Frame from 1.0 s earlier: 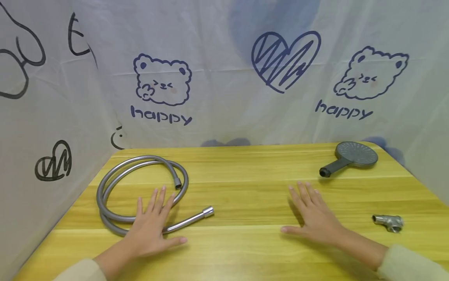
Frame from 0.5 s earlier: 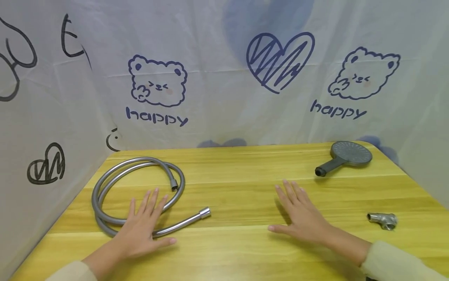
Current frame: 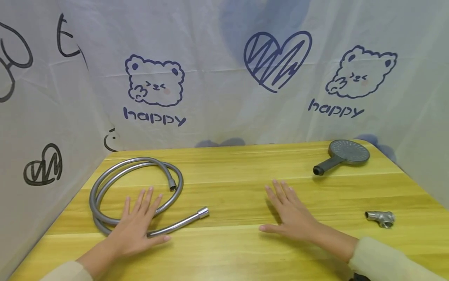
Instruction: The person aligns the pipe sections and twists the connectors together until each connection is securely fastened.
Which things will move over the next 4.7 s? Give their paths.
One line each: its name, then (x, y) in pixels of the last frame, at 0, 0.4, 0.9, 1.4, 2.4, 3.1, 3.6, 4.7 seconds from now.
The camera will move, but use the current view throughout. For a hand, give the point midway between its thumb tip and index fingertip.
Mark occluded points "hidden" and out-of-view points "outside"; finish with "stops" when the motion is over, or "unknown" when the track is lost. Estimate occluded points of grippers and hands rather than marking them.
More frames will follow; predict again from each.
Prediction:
left hand: (169, 209) (163, 208) (153, 202) (143, 196) (127, 187) (118, 184) stops

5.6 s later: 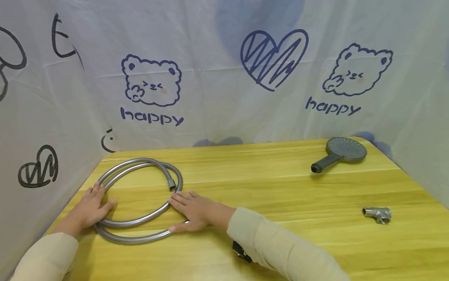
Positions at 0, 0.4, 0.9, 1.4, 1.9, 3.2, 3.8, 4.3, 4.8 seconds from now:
coiled silver shower hose: (138, 200) (139, 201) (142, 201) (145, 201) (148, 202) (158, 203) (160, 203) (164, 203) (169, 203)

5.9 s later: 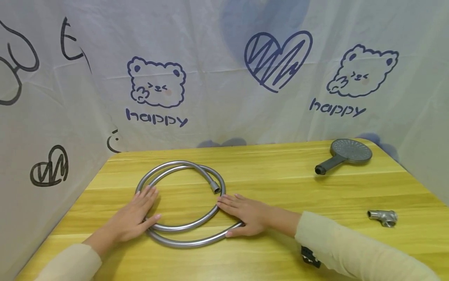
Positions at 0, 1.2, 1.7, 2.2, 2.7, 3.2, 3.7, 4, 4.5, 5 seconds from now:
coiled silver shower hose: (182, 204) hidden (196, 205) (200, 205) (203, 206) stops

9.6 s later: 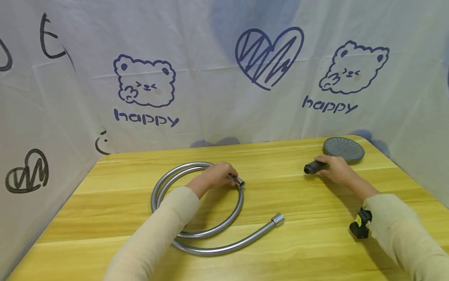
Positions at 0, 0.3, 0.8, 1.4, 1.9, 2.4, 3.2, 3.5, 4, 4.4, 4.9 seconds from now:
gray handheld shower head: (336, 154) (335, 155) (334, 157) (331, 159) (326, 162) (323, 165) (318, 166) (316, 166) (315, 166) (313, 167) (310, 168)
left hand: (235, 180) (236, 177) (238, 170) (241, 168) (242, 168) stops
right hand: (310, 165) (308, 165) (306, 167) (302, 168) (295, 171) (291, 172) (283, 171) (280, 170) (280, 167) (278, 168) (273, 166)

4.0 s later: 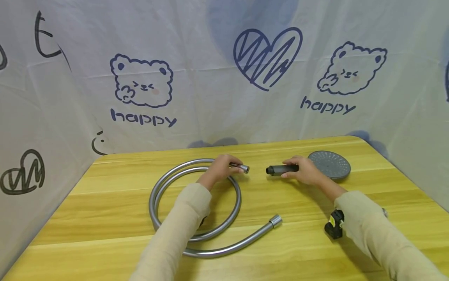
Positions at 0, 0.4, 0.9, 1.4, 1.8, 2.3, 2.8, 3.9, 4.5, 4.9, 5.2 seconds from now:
gray handheld shower head: (312, 167) (310, 169) (307, 169) (305, 171) (302, 172) (299, 173) (298, 174) (299, 173) (300, 170) (298, 167) (296, 167)
right hand: (278, 168) (275, 168) (271, 167) (267, 168) (264, 168) (261, 168) (259, 168) (256, 165) (255, 165) stops

